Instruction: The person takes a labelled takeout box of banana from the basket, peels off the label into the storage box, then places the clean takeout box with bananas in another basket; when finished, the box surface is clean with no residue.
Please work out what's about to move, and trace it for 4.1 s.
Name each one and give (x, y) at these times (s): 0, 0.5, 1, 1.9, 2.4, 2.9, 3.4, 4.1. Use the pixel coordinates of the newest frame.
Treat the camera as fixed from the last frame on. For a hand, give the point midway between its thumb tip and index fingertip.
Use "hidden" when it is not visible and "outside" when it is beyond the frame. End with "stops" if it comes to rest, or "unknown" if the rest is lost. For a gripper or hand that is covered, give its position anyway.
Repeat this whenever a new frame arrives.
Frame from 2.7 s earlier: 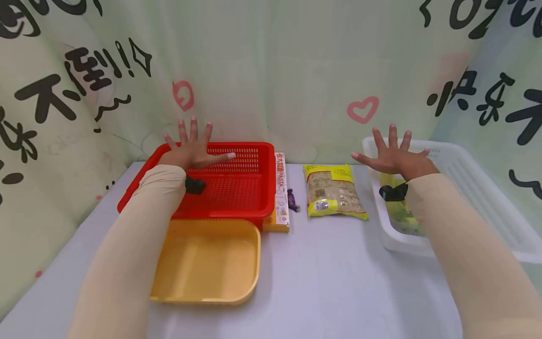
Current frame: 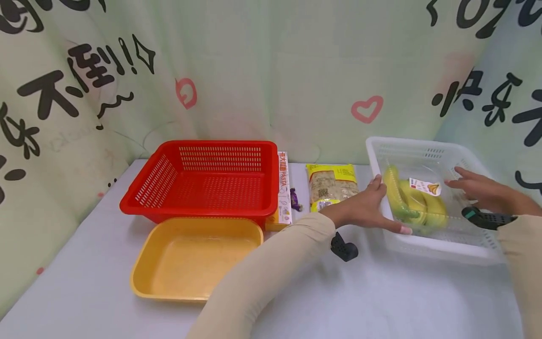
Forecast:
clear plastic box of bananas: (418, 199) (418, 196) (422, 187) (431, 166) (413, 169) (396, 183) (375, 195) (349, 210)
white sticker label with banana picture: (424, 186) (425, 185) (430, 175) (441, 153) (425, 155) (403, 167) (384, 176) (357, 195)
left hand: (402, 203) (401, 202) (401, 203) (399, 201) (368, 166) (340, 147) (339, 156) (314, 179)

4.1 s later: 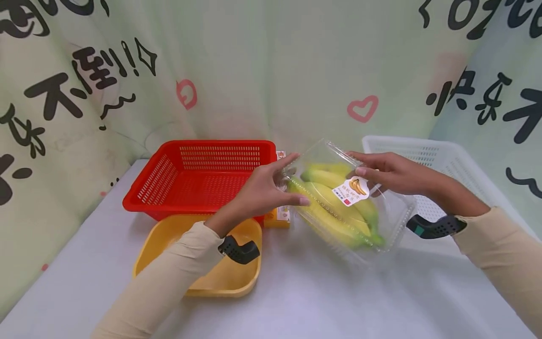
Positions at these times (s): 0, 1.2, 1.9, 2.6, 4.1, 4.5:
clear plastic box of bananas: (342, 202) (320, 256) (327, 270) (330, 273) stops
white sticker label with banana picture: (351, 190) (326, 246) (334, 263) stops
left hand: (311, 176) (285, 242) (292, 266) stops
right hand: (355, 166) (322, 207) (325, 224) (334, 223) (338, 244) (337, 250)

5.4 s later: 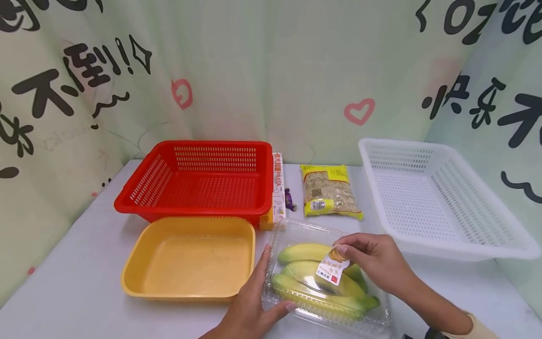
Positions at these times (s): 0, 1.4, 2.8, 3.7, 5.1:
white sticker label with banana picture: (333, 266) (370, 224) (307, 231) (254, 238) (215, 250)
left hand: (288, 270) (288, 269) (261, 259) (184, 255) (165, 259)
right hand: (342, 246) (377, 214) (316, 218) (260, 228) (225, 240)

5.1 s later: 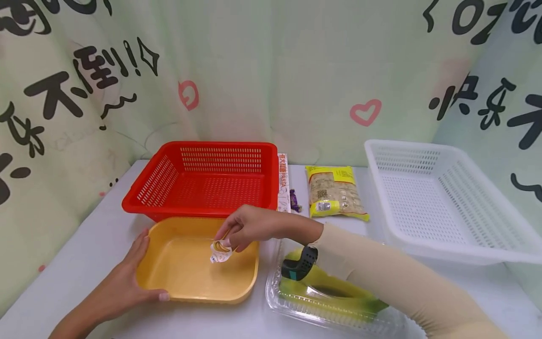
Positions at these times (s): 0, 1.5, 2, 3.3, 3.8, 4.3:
left hand: (171, 259) (171, 258) (170, 259) (282, 256) (296, 261) (297, 269)
right hand: (230, 241) (237, 243) (250, 232) (351, 237) (403, 257) (401, 279)

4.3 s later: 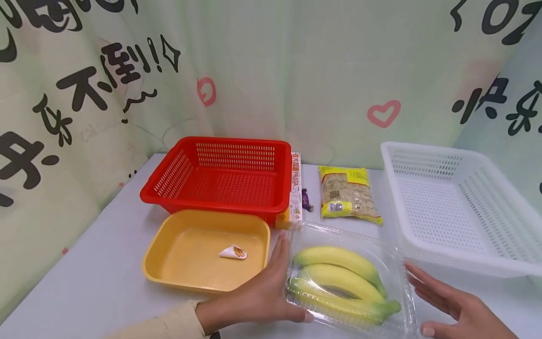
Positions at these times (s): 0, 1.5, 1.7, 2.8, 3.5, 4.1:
clear plastic box of bananas: (346, 279) (344, 266) (343, 253) (289, 173) (246, 159) (238, 170)
left hand: (306, 268) (303, 252) (303, 241) (255, 168) (224, 154) (218, 166)
right hand: (414, 286) (411, 270) (409, 260) (342, 179) (287, 162) (273, 171)

